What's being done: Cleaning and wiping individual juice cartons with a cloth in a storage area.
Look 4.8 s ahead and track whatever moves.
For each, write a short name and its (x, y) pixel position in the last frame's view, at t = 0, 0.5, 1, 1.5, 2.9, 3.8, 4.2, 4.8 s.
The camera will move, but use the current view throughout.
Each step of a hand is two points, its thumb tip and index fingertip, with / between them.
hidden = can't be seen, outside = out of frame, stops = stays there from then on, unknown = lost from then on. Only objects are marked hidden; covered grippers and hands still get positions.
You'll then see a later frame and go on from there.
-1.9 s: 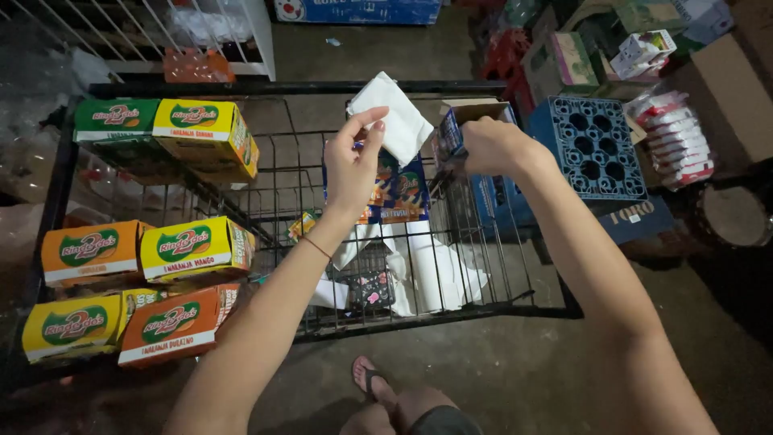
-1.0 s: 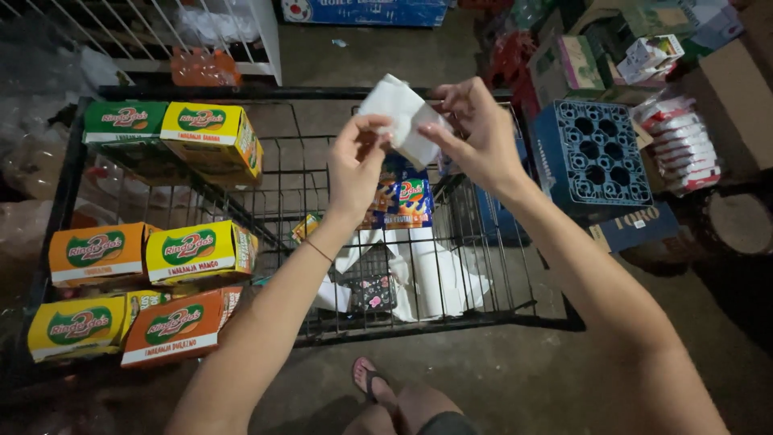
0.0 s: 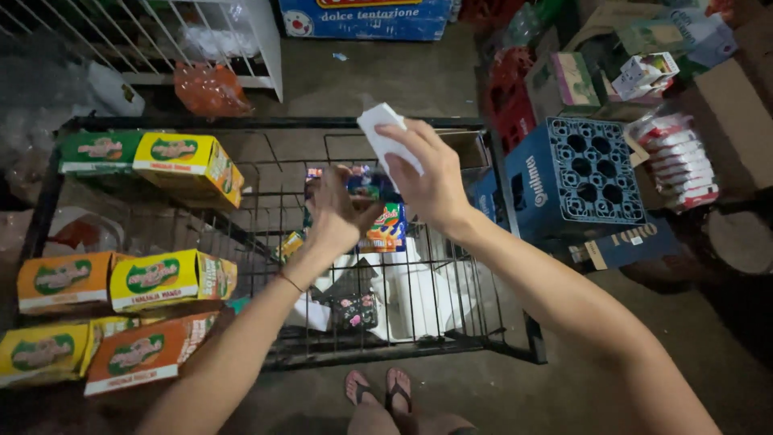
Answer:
white folded wiping cloth: (386, 139) (393, 128) (368, 152) (331, 174) (335, 165) (339, 168) (358, 146) (360, 139)
blue juice sachet: (360, 184) (343, 170) (347, 162) (313, 134) (324, 142) (359, 160) (349, 169) (347, 143)
left hand: (385, 205)/(352, 178) (326, 153)/(344, 149) (354, 161)/(351, 158) (294, 148)/(316, 138) (282, 165)/(339, 134) (287, 162)/(363, 142) (302, 147)/(343, 126) (327, 154)/(321, 114)
right hand: (392, 154)/(378, 128) (408, 144)/(385, 128) (388, 162)/(365, 162) (370, 202)/(316, 196) (368, 194)/(320, 178) (364, 198)/(315, 182) (390, 181)/(354, 144) (369, 170)/(352, 146)

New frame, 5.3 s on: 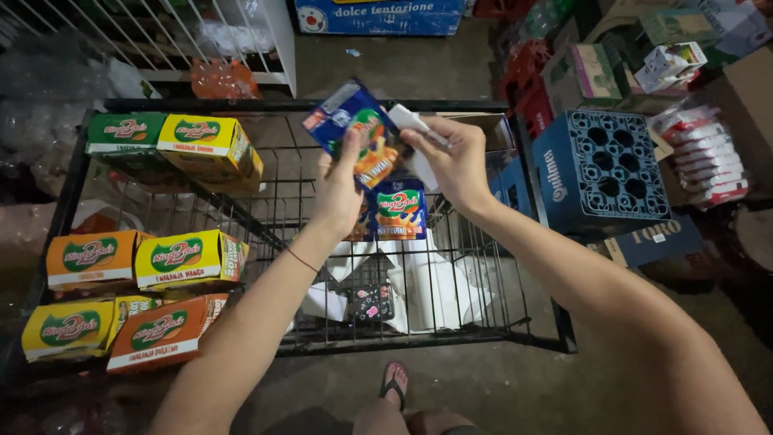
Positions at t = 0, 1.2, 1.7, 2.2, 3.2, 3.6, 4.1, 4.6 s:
white folded wiping cloth: (414, 130) (378, 134) (377, 130) (368, 136) (391, 114) (409, 104) (398, 116) (392, 135)
blue juice sachet: (359, 135) (344, 132) (355, 132) (370, 131) (382, 167) (385, 161) (395, 175) (430, 149)
left hand: (355, 132)/(358, 136) (314, 122)/(359, 96) (308, 133)/(347, 113) (314, 141)/(386, 126) (353, 133)/(391, 126) (375, 161)/(374, 154) (385, 144)/(393, 143) (412, 170)/(407, 166)
right hand: (398, 133)/(402, 128) (392, 161)/(364, 147) (393, 162)/(361, 145) (389, 169)/(349, 153) (411, 148)/(374, 117) (442, 145)/(408, 85) (398, 143)/(403, 127) (423, 165)/(444, 122)

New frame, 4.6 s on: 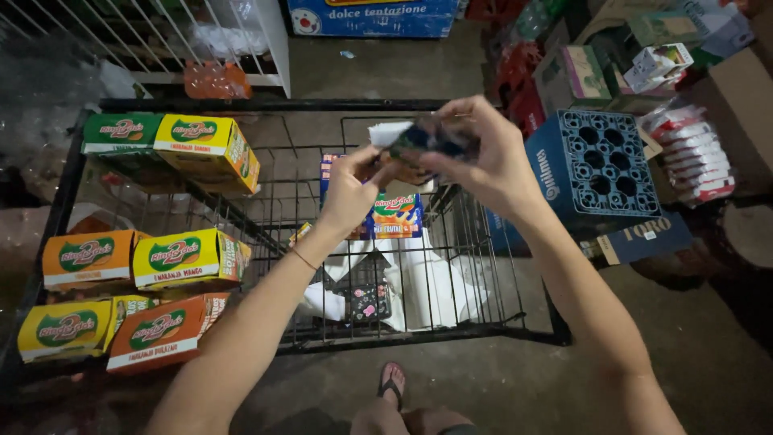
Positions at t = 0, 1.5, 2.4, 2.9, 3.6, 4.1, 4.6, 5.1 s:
white folded wiping cloth: (388, 134) (363, 129) (375, 75) (389, 63) (429, 72) (396, 134) (361, 150) (366, 155)
blue juice sachet: (425, 147) (459, 137) hidden hidden hidden hidden hidden hidden
blue juice sachet: (332, 181) (332, 181) (354, 186) (353, 186) (360, 145) (343, 126) (332, 120) (327, 121)
left hand: (408, 169)/(403, 165) (354, 138)/(363, 127) (374, 192)/(338, 154) (367, 204)/(337, 166) (330, 123)/(363, 121) (326, 117)/(346, 118) (310, 131)/(337, 104) (304, 133)/(328, 106)
right hand: (419, 163)/(439, 121) (456, 137)/(452, 119) (394, 101)/(382, 87) (404, 89)/(395, 75) (430, 91)/(432, 45) (421, 151)/(386, 128) (397, 184)/(340, 172) (384, 193)/(343, 171)

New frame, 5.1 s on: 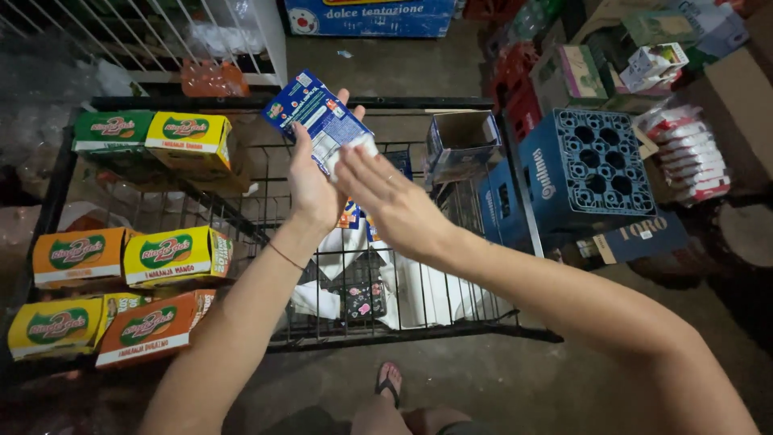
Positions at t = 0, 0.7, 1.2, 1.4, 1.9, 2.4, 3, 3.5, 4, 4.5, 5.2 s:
white folded wiping cloth: (356, 153) (344, 156) (363, 134) (340, 148) (353, 132) (366, 114) (389, 150) (407, 137) (351, 150) (417, 224) (412, 80)
blue juice sachet: (318, 120) (330, 130) (333, 127) (353, 135) (343, 132) (352, 155) (362, 127) (351, 138) (317, 119) (323, 121) (325, 119)
left hand: (294, 131)/(320, 105) (304, 135)/(336, 111) (286, 141)/(342, 118) (291, 140)/(359, 111) (285, 136)/(337, 123) (309, 134)/(354, 118) (340, 124)/(351, 97) (349, 130)/(343, 140) (292, 121)/(321, 112) (302, 128)/(327, 115) (302, 124)/(329, 111)
right hand: (375, 191)/(333, 170) (360, 192)/(325, 168) (375, 170)/(345, 140) (359, 182)/(318, 162) (374, 169)/(334, 141) (388, 153)/(351, 114) (375, 155)/(367, 118) (368, 142)/(375, 134) (369, 179)/(334, 160) (471, 246)/(387, 206) (420, 92)/(392, 52)

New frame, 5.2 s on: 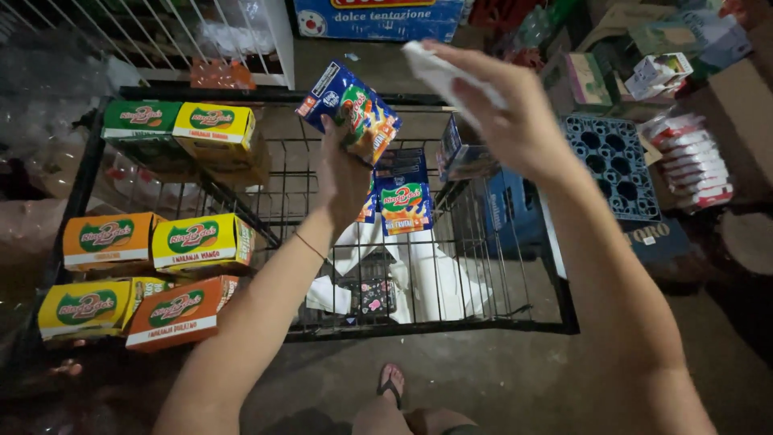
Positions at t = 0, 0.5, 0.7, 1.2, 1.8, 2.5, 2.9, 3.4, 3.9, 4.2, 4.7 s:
white folded wiping cloth: (444, 75) (385, 145) (403, 116) (401, 113) (395, 113) (407, 96) (412, 90) (384, 122) (402, 120) (397, 122) (394, 120)
blue juice sachet: (351, 114) (338, 109) (338, 111) (358, 117) (375, 132) (388, 143) (394, 148) (414, 134) (464, 112) (497, 116) (473, 132)
left hand: (328, 118)/(352, 107) (309, 112)/(342, 106) (316, 107)/(349, 102) (315, 117)/(373, 97) (329, 128)/(382, 117) (390, 143)/(391, 135) (387, 135)/(399, 134) (402, 154)/(402, 154) (396, 144)/(406, 132) (388, 136)/(399, 128) (383, 133)/(394, 123)
right hand: (452, 87)/(427, 47) (411, 183)/(367, 151) (427, 153)/(386, 120) (417, 149)/(382, 116) (401, 151)/(371, 120) (412, 135)/(412, 86) (443, 105)/(419, 103) (439, 109)/(449, 108) (468, 122)/(469, 102) (512, 110)/(501, 98) (474, 158)/(468, 145)

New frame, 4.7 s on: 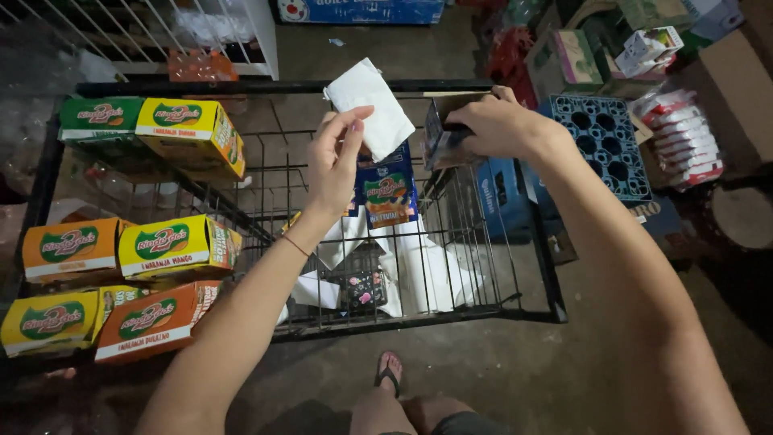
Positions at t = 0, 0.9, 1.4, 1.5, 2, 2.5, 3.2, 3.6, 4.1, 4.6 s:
white folded wiping cloth: (371, 108) (374, 89) (404, 68) (408, 66) (386, 74) (385, 72) (381, 94) (338, 138) (355, 104) (356, 110)
blue juice sachet: hidden hidden (334, 179) (335, 177) (374, 137) (386, 107) (321, 107) (308, 103) (310, 106) (320, 105)
left hand: (359, 121)/(371, 110) (365, 132)/(360, 133) (391, 214)/(379, 135) (403, 204)/(381, 137) (346, 109)/(328, 93) (347, 118)/(342, 112) (310, 110)/(318, 106) (290, 109)/(303, 105) (293, 112)/(319, 104) (298, 113)/(330, 98)
right hand: (458, 144)/(452, 131) (394, 106)/(415, 104) (410, 85)/(401, 68) (404, 86)/(407, 69) (393, 99)/(378, 91) (387, 104)/(391, 104) (391, 105)/(383, 63) (370, 160)/(326, 161) (378, 128)/(344, 119) (375, 135)/(343, 121)

